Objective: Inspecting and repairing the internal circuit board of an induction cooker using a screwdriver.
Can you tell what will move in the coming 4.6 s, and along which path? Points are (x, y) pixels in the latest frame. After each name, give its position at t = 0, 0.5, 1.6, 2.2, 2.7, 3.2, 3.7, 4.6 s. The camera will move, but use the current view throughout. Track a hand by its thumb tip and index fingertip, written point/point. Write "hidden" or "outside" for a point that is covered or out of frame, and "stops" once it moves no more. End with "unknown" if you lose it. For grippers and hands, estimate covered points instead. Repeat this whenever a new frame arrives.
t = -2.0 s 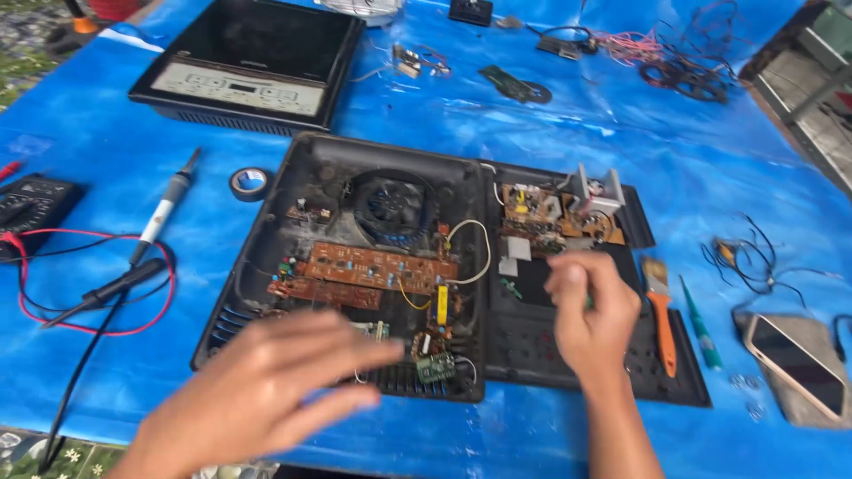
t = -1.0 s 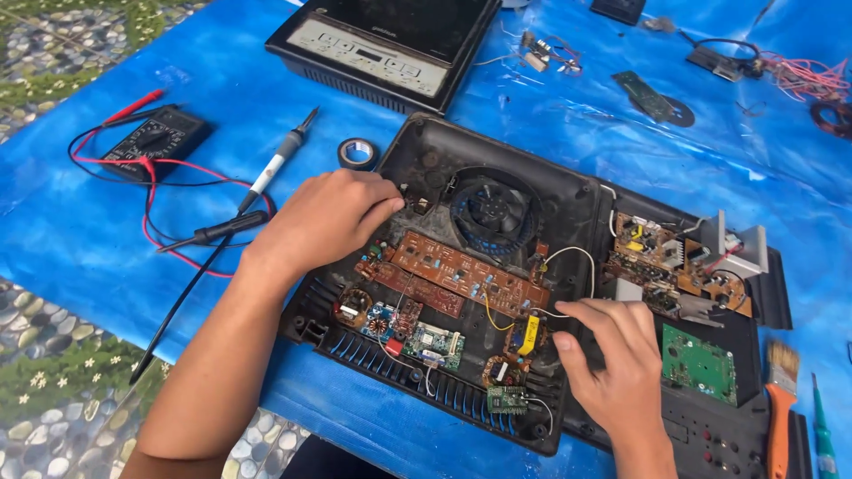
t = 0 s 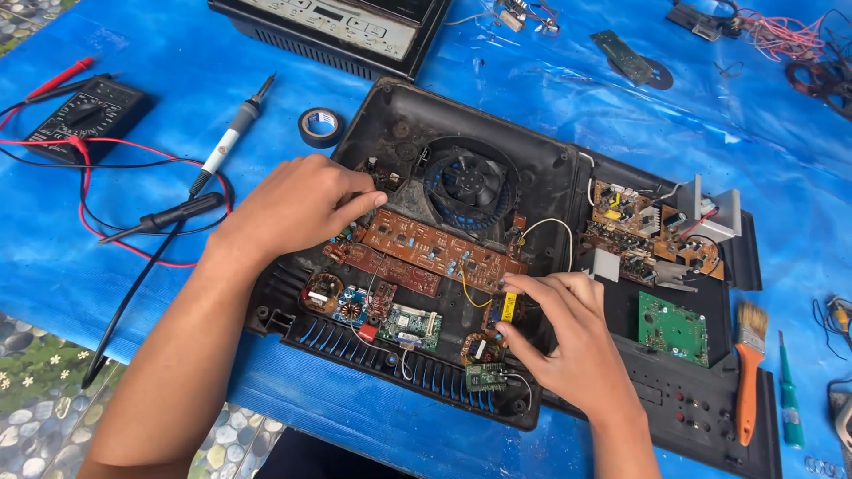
teal screwdriver: (788, 395) (788, 395) outside (623, 270) (587, 303) (490, 312) (477, 322) (474, 323)
left hand: (381, 200)/(344, 217) (379, 208)/(365, 213) (373, 207)/(346, 221) (371, 227)/(365, 240) (358, 227)/(340, 247) (355, 241)/(363, 240) (361, 269)/(370, 267) (362, 269)/(375, 270)
right hand: (502, 329)/(505, 282) (596, 308)/(592, 301) outside (602, 293)/(640, 278) (582, 309)/(609, 305) (501, 337)/(505, 304) (485, 342)/(486, 314) (481, 341)/(483, 315)

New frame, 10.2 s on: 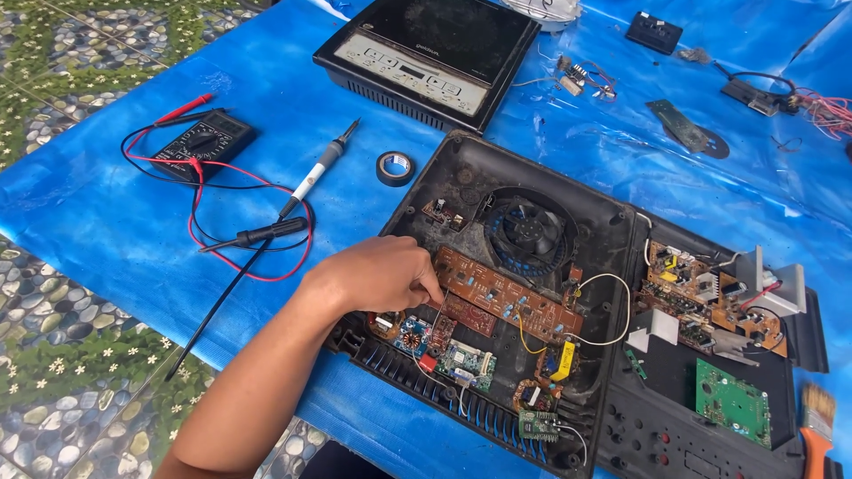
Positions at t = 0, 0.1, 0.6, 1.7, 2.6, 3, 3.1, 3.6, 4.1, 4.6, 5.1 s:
teal screwdriver: hidden hidden (682, 372) (537, 349) (534, 341) (535, 343) (535, 342) (538, 344) (541, 339) stops

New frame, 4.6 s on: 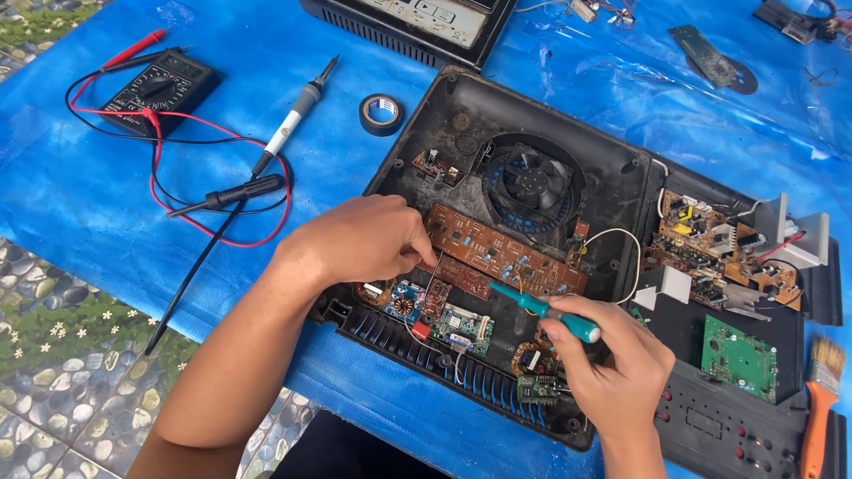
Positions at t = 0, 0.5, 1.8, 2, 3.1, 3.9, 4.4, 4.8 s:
right hand: (551, 326)/(560, 300) (551, 323)/(558, 299) (553, 325)/(558, 298) (554, 323)/(560, 296) (531, 325)/(535, 301) (537, 324)/(541, 299) (547, 324)/(548, 303) (544, 326)/(545, 307)

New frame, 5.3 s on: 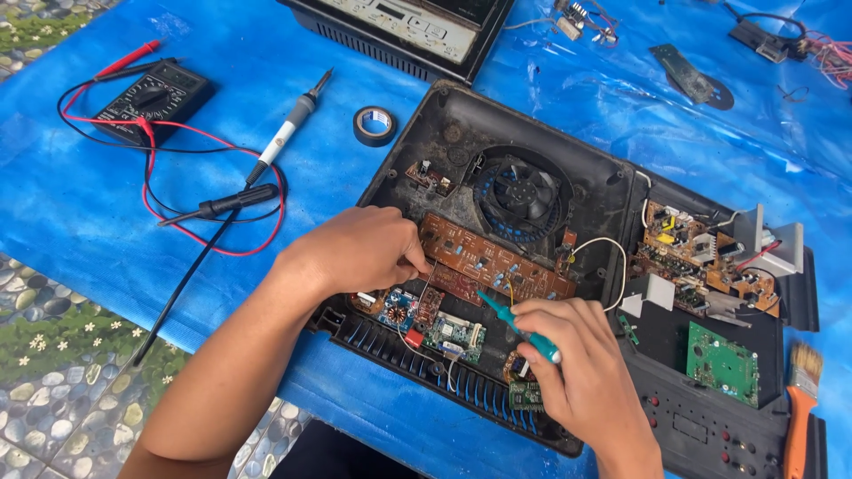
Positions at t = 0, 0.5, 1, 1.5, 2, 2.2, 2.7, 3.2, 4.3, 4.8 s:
teal screwdriver: (516, 323) (502, 335) (498, 335) (522, 328) (514, 338) (517, 337) (502, 337) (520, 330) (522, 322) (526, 319)
left hand: (411, 267)/(427, 272) (414, 268)/(427, 273) (413, 266)/(425, 274) (412, 272)/(424, 276) (412, 272)/(424, 276) (414, 272)/(424, 276) (415, 272)/(425, 276) (415, 272)/(424, 275) (444, 236)/(450, 252) (445, 276)/(459, 274)
right hand: (522, 347)/(517, 325) (496, 377)/(486, 343) (487, 371)/(476, 343) (521, 350)/(516, 327) (511, 355)/(506, 335) (507, 355)/(501, 336) (495, 359)/(490, 339) (516, 349)/(516, 324) (524, 334)/(521, 314) (526, 331)/(523, 311)

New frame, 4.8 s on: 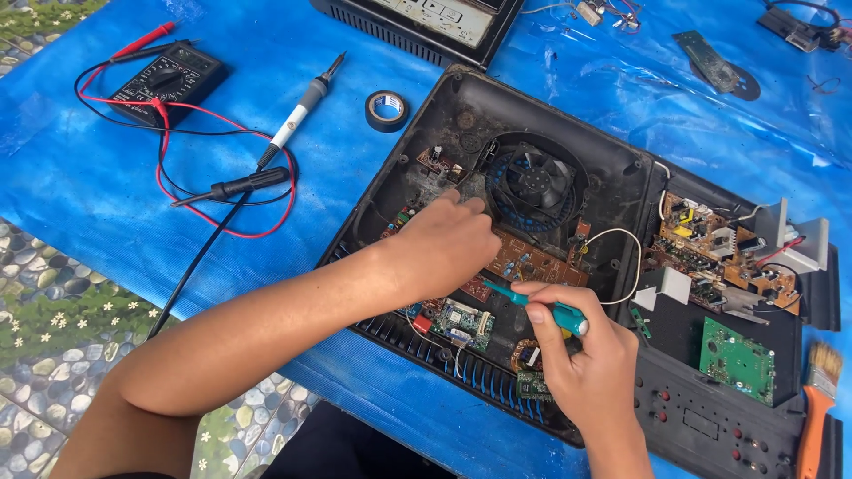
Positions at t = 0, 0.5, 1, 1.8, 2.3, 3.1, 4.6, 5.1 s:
teal screwdriver: (535, 305) (530, 307) (527, 330) (493, 369) (494, 364) (489, 366) (507, 363) (576, 374)
left hand: (454, 262)/(469, 260) (469, 258)/(483, 261) (481, 265)/(487, 269) (481, 278)/(492, 274) (476, 272)/(486, 273) (476, 270)/(483, 274) (473, 264)/(477, 277) (466, 271)/(486, 266)
right hand: (535, 317)/(532, 297) (517, 320)/(528, 300) (507, 328)/(495, 302) (490, 384)/(468, 326) (486, 373)/(469, 320) (485, 373)/(467, 319) (485, 347)/(479, 327) (557, 360)/(543, 343)

